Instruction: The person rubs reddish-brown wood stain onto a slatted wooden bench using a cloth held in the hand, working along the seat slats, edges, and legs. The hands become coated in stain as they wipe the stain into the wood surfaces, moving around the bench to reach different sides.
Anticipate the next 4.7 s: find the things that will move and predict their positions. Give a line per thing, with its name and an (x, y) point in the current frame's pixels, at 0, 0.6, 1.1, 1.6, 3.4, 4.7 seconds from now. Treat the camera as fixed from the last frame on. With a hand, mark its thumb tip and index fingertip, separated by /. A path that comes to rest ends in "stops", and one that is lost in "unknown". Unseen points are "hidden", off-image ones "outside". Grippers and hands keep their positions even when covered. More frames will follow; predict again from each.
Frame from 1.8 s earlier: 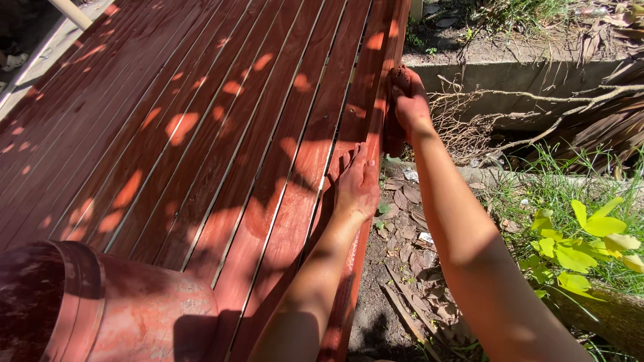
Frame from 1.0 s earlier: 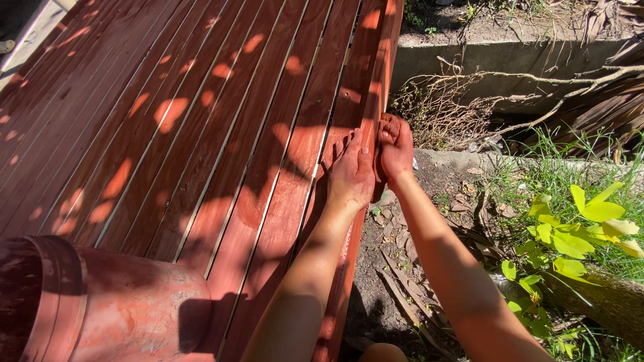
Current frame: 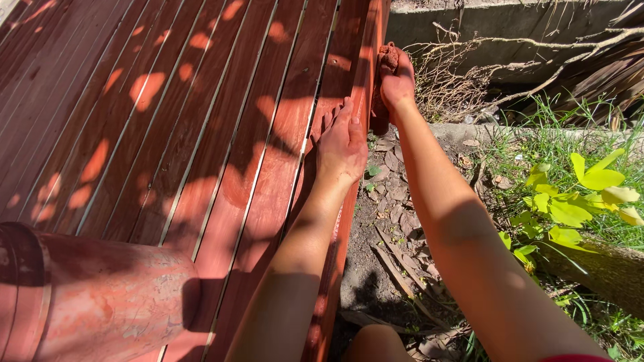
stain-soaked reddish-brown cloth: (386, 68) (378, 227) (385, 106) (357, 116) (273, 274) outside
left hand: (352, 118)/(349, 100) (347, 111)/(345, 97) (314, 190)/(318, 160) (308, 174)/(315, 144) outside outside
right hand: (382, 57)/(386, 37) (383, 227)/(393, 194) (385, 120)/(391, 76) (357, 126)/(347, 88) (217, 288)/(196, 258) outside

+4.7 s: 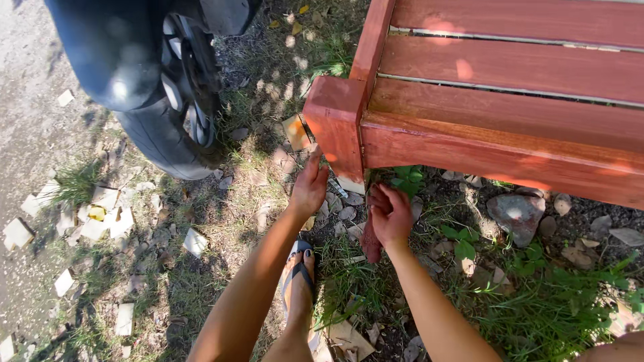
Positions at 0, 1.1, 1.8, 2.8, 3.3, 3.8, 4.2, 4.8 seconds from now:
stain-soaked reddish-brown cloth: (373, 229) (356, 204) (360, 213) (367, 207) (393, 234) (372, 218) (355, 201) (373, 181)
left hand: (326, 166)/(323, 145) (337, 176)/(331, 179) (338, 178)/(334, 179) (345, 191)/(338, 168) (333, 199)/(337, 175) (329, 202)/(340, 174) (327, 191)/(338, 166) (299, 175)/(302, 153)
right hand: (375, 202)/(382, 181) (377, 174)/(382, 168) (375, 189)/(376, 183) (378, 181)/(380, 177) (401, 212)/(400, 202) (381, 191)/(384, 179) (353, 203)/(354, 178) (357, 196)/(351, 184)

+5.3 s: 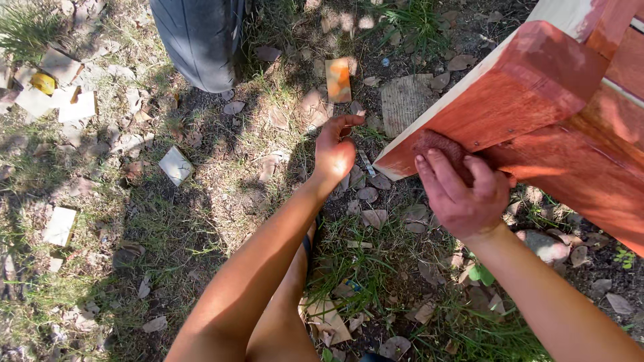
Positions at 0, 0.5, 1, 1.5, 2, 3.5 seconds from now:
stain-soaked reddish-brown cloth: (443, 154) (421, 175) (402, 179) (414, 183) (473, 165) (408, 164)
left hand: (344, 143)/(358, 120) (362, 156)/(375, 134) (355, 157)/(368, 135) (363, 165)/(375, 144) (375, 153)/(387, 133) (361, 134)/(367, 114)
right hand: (428, 174)/(425, 162) (415, 195)/(413, 180) (389, 194)/(389, 181) (406, 199)/(406, 188) (467, 192)/(455, 175) (394, 179)/(394, 165)

